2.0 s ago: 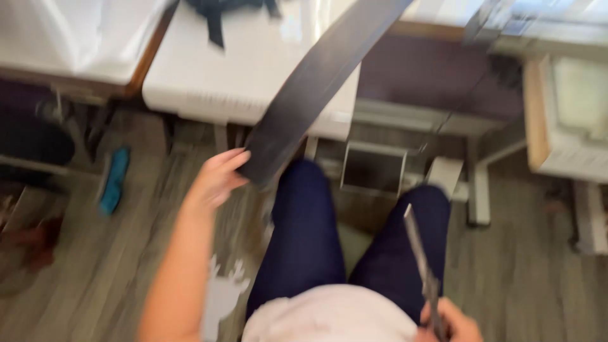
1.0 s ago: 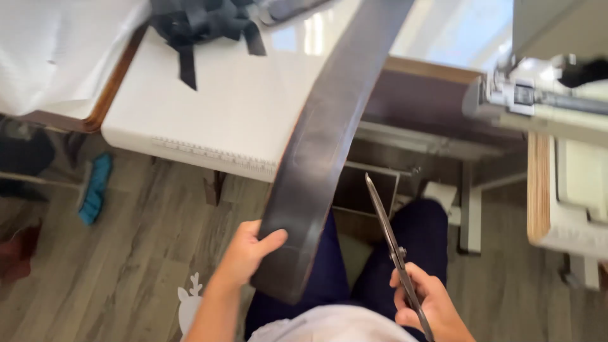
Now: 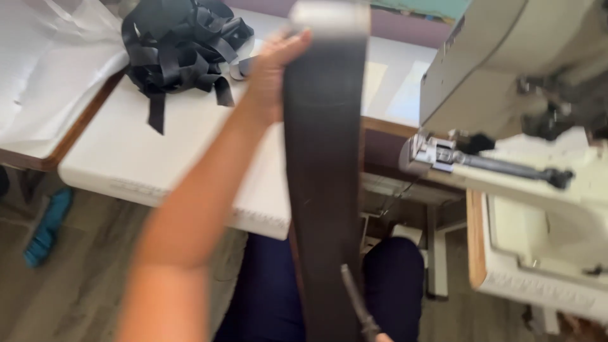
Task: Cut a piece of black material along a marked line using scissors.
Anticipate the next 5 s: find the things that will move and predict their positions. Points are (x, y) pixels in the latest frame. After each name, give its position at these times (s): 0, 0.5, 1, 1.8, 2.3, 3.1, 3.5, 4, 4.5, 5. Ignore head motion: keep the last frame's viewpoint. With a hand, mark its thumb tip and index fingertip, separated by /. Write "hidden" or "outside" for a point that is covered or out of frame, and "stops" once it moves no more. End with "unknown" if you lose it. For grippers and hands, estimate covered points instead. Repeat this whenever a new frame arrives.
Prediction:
long black leather strip with tan underside: (323, 143) (185, 130) (184, 141) (204, 156) (202, 160) (200, 161) (198, 156) (197, 156) (200, 162) (200, 162)
large metal scissors: (356, 308) (349, 297) (347, 245) (387, 297) (365, 310) (359, 310) (357, 309) (356, 307) (353, 307) (358, 313)
left hand: (307, 35)/(300, 21) (146, 70)/(119, 38) (139, 60)/(93, 36) (324, 284)/(323, 278) (322, 294)/(321, 299) (322, 296)/(321, 294) (308, 281)/(303, 271) stops

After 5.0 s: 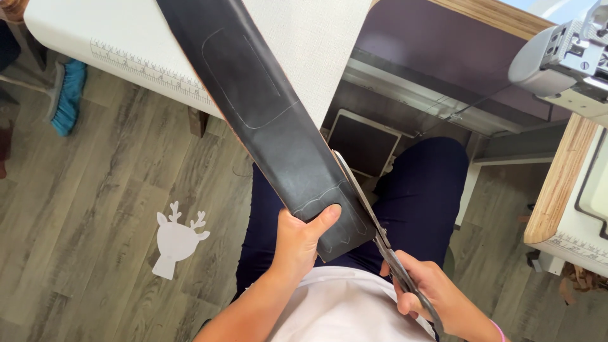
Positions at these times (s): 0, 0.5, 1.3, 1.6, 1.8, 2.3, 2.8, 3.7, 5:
long black leather strip with tan underside: (211, 28) (211, 38) (223, 60) (222, 62) (223, 63) (229, 74) (227, 72) (230, 70) (236, 84)
large metal scissors: (382, 240) (381, 247) (385, 258) (382, 253) (383, 253) (375, 240) (387, 257) (387, 255) (373, 236)
left hand: (338, 208)/(330, 192) (334, 210)/(330, 196) (341, 226)/(334, 214) (340, 229)/(334, 216) (341, 231)/(335, 218) (343, 231)/(336, 217) (341, 228)/(335, 214) (340, 223)/(330, 205) (347, 235)/(338, 219)
right hand: (394, 299)/(387, 282) (412, 304)/(379, 282) (417, 317)/(380, 290) (408, 317)/(383, 294) (403, 323)/(386, 293) (401, 305)/(386, 293) (417, 315)/(397, 304) (434, 317)/(377, 293) (403, 300)/(369, 281)

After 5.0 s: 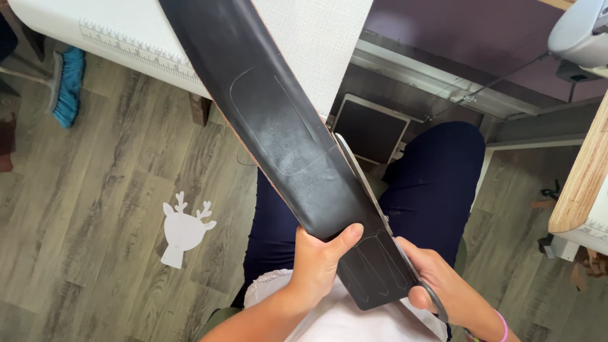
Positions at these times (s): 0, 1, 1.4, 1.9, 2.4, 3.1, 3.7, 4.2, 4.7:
long black leather strip with tan underside: (236, 65) (236, 63) (239, 61) (240, 65) (240, 67) (244, 76) (247, 83) (249, 81) (248, 76)
large metal scissors: (386, 226) (393, 235) (394, 235) (388, 220) (388, 224) (385, 217) (379, 212) (378, 213) (423, 216)
left hand: (359, 226)/(348, 209) (358, 224)/(346, 203) (341, 203)/(335, 177) (341, 204)/(333, 178) (342, 207)/(335, 184) (345, 213)/(335, 189) (348, 221)/(340, 198) (346, 221)/(340, 198) (275, 158)/(282, 141)
right hand: (420, 294)/(380, 272) (402, 297)/(400, 287) (425, 300)/(400, 291) (429, 288)/(382, 264) (392, 289)/(390, 274) (412, 283)/(383, 266) (408, 281)/(373, 256) (396, 284)/(386, 265) (402, 269)/(417, 256)

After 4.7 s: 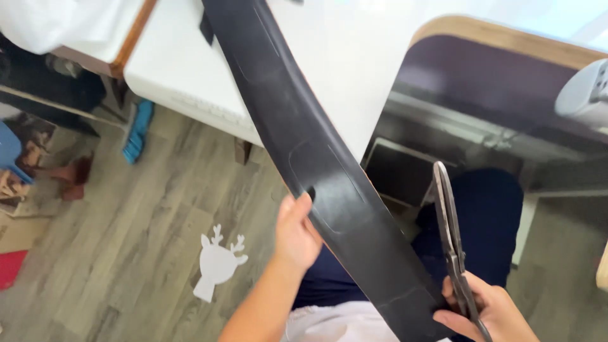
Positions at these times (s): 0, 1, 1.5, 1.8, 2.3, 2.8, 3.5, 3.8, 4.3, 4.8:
long black leather strip with tan underside: (290, 128) (233, 91) (277, 163) (285, 209) (300, 282) (326, 284) (325, 281) (307, 307) (220, 268) (242, 291)
large metal scissors: (455, 261) hidden hidden (481, 247) (510, 246) (483, 230) (577, 306) (467, 264) (314, 165) (329, 271)
left hand: (310, 198)/(317, 183) (154, 2)/outside (143, 28)/(147, 5) unknown

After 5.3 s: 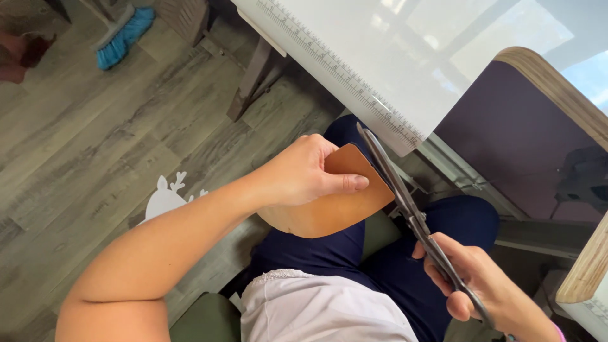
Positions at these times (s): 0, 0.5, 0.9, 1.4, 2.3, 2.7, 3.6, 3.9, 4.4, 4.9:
long black leather strip with tan underside: (318, 211) (324, 210) (324, 210) (326, 209) (327, 212) (324, 213) (326, 220) (325, 220) (324, 222) (351, 219)
large metal scissors: (417, 221) (418, 216) (420, 218) (425, 222) (424, 218) (422, 217) (416, 209) (418, 210) (410, 205) (438, 180)
left hand: (368, 184)/(319, 177) (375, 182)/(324, 171) (378, 182)/(330, 177) (382, 183)/(358, 188) (391, 181)/(382, 189) (389, 186)/(392, 187) (395, 201)/(380, 204) (389, 200)/(374, 203) (387, 203)/(363, 202) (377, 190)/(385, 193)
right hand: (464, 297)/(418, 267) (466, 296)/(426, 265) (469, 294)/(425, 267) (446, 284)/(434, 274) (450, 277)/(432, 270) (447, 288)/(425, 265) (435, 293)/(415, 261) (425, 276)/(416, 261) (406, 272)/(409, 254) (389, 225)/(420, 221)

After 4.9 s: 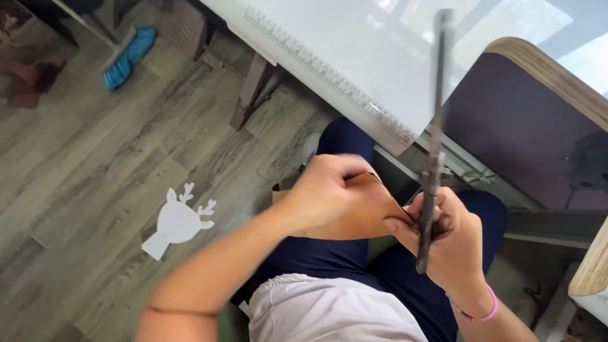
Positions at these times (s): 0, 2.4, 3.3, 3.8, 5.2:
long black leather strip with tan underside: (347, 220) hidden outside outside (366, 146)
large metal scissors: (431, 176) (450, 215) outside outside (483, 258)
right hand: (386, 224)/(416, 218) (418, 265)/(433, 240) outside outside (440, 307)/(460, 296)

